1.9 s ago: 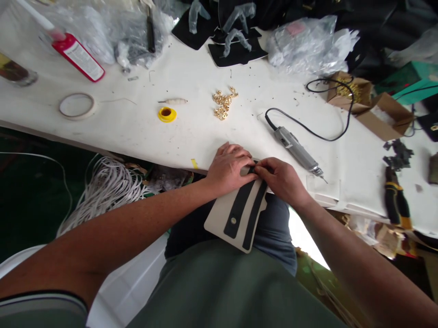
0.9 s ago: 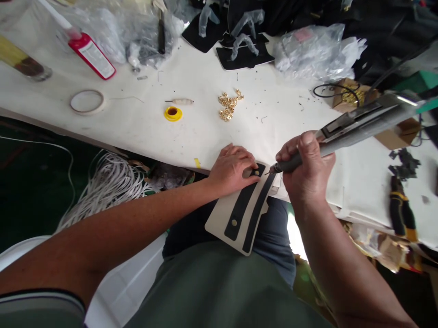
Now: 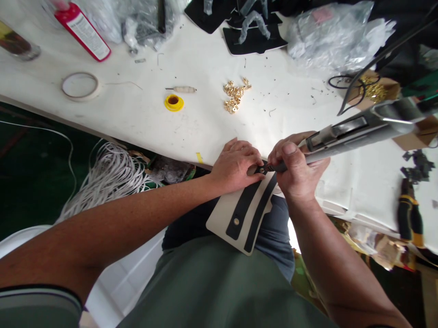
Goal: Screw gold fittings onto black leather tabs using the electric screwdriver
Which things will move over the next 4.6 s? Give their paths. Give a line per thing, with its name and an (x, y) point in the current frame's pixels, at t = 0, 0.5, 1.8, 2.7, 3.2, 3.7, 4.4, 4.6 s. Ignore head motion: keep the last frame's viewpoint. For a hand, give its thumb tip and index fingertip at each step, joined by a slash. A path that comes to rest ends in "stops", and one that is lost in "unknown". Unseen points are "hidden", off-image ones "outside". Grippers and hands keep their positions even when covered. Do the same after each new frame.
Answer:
grey electric screwdriver: (342, 137) (338, 141) (331, 145) (323, 165) stops
black leather panel with striped beige back: (241, 210) (241, 210) (240, 206) (244, 209) (246, 202) (262, 195) (272, 200) (277, 203)
left hand: (262, 177)/(261, 167) (262, 173)/(261, 166) (261, 176)/(259, 166) (257, 177)/(258, 166) (243, 201)/(246, 193) (258, 217)/(264, 202) (264, 219)/(272, 203) (266, 221)/(274, 209)
right hand: (285, 143)/(290, 163) (274, 151)/(283, 159) (282, 153)/(277, 166) (264, 212)/(254, 201) (230, 263)/(220, 244) (267, 207)/(267, 202) (282, 209)/(280, 221) (290, 214)/(287, 228)

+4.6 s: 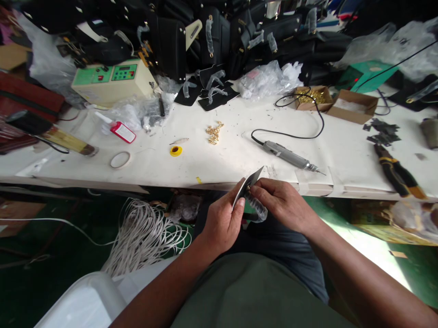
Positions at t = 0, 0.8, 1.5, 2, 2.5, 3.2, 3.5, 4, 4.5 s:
black leather panel with striped beige back: (247, 187) (241, 195) (240, 196) (235, 188) (250, 198) (229, 186) (229, 193) (234, 198) (231, 194)
left hand: (243, 201)/(251, 194) (244, 209)/(244, 200) (240, 206)/(240, 195) (240, 198)/(237, 195) (240, 192)/(248, 194) (235, 193)/(231, 210) (232, 192)/(230, 207) (236, 195)/(223, 212) (230, 188)/(233, 195)
right hand: (252, 188)/(260, 202) (245, 195)/(255, 211) (243, 194)/(240, 209) (256, 188)/(259, 203) (266, 179)/(260, 189) (244, 210)/(244, 206) (245, 214)/(241, 209) (247, 219)/(237, 220) (257, 219)/(250, 205)

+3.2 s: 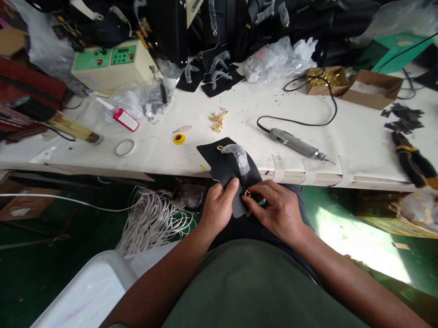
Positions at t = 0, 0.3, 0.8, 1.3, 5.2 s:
black leather panel with striped beige back: (231, 173) (236, 178) (243, 182) (238, 179) hidden
black leather panel with wrapped handle: (217, 60) (217, 60) (217, 60) (217, 60) (208, 62)
left hand: (238, 180)/(234, 197) (234, 179)/(232, 194) (239, 182)/(226, 199) (233, 175)/(235, 182) unknown
right hand: (247, 197)/(247, 194) (247, 201)/(244, 196) (249, 206)/(240, 206) (260, 205)/(253, 192) (212, 72)/(212, 58)

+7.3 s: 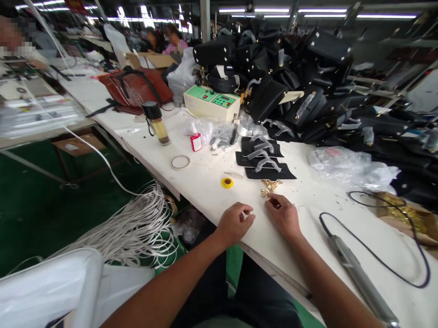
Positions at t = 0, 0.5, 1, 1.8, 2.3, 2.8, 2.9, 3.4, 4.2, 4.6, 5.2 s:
small awl with pale handle: (234, 175) (234, 175) (235, 177) (241, 181) (240, 183) (241, 182) (242, 181) (244, 184) stops
small gold fitting: (268, 197) (231, 192) (226, 192) (228, 190) (229, 192) (229, 190) stops
left hand: (253, 217)/(253, 212) (235, 198)/(234, 196) (228, 196)/(226, 195) (226, 193)/(228, 191) (228, 194)/(230, 192) (228, 192)/(229, 191) (227, 192)/(228, 190) stops
right hand: (267, 201)/(266, 196) (232, 193)/(233, 190) (236, 178)/(235, 174) (236, 181)/(237, 179) (235, 183)/(234, 182) (236, 181)/(236, 181) (239, 180)/(238, 180) (242, 181)/(242, 183) stops

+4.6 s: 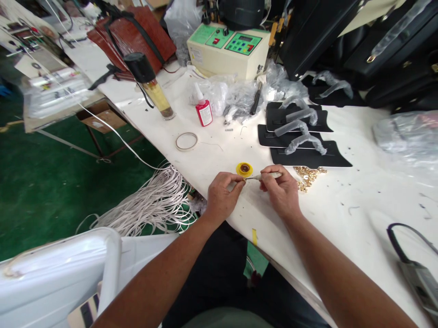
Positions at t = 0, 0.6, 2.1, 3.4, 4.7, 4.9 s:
small awl with pale handle: (266, 176) (268, 175) (260, 173) (304, 157) (264, 182) (265, 182)
small gold fitting: (244, 179) (243, 179) (243, 189) stops
left hand: (242, 182)/(243, 181) (241, 181)/(242, 180) (243, 187)/(244, 183) (284, 190)/(288, 191) (239, 190)/(235, 186) (238, 189)/(235, 185)
right hand: (263, 173)/(263, 174) (265, 174)/(264, 175) (256, 171)/(254, 169) (310, 156)/(303, 155) (260, 179)/(261, 181) (260, 179)/(261, 181)

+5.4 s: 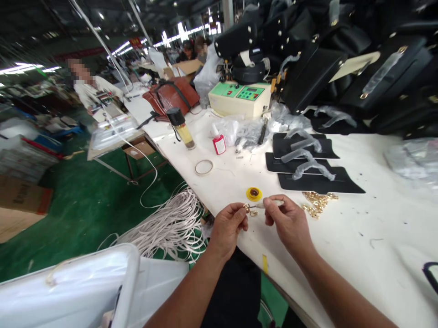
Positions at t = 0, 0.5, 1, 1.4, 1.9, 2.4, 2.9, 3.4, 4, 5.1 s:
small awl with pale handle: (269, 204) (283, 198) (288, 191) (272, 195) (282, 188) (327, 171) (298, 188) (295, 218) (292, 220) (359, 207)
small gold fitting: (246, 208) (246, 208) (239, 200) stops
small gold fitting: hidden hidden hidden hidden hidden hidden (273, 213) (265, 217) (265, 218) (273, 229)
left hand: (247, 208)/(245, 207) (250, 212)/(246, 212) (244, 205)/(242, 198) (291, 253)/(290, 248) (292, 232)/(293, 228) (307, 207)/(308, 208) (278, 219)/(272, 215) (267, 220)/(265, 223) (266, 220)/(265, 225) (271, 231)/(274, 232)
right hand: (264, 199)/(265, 204) (278, 194)/(276, 198) (288, 188)/(284, 190) (268, 195)/(265, 192) (280, 185)/(277, 186) (336, 168)/(331, 171) (299, 186)/(297, 187) (292, 215)/(293, 216) (287, 215)/(288, 218) (354, 199)/(351, 209)

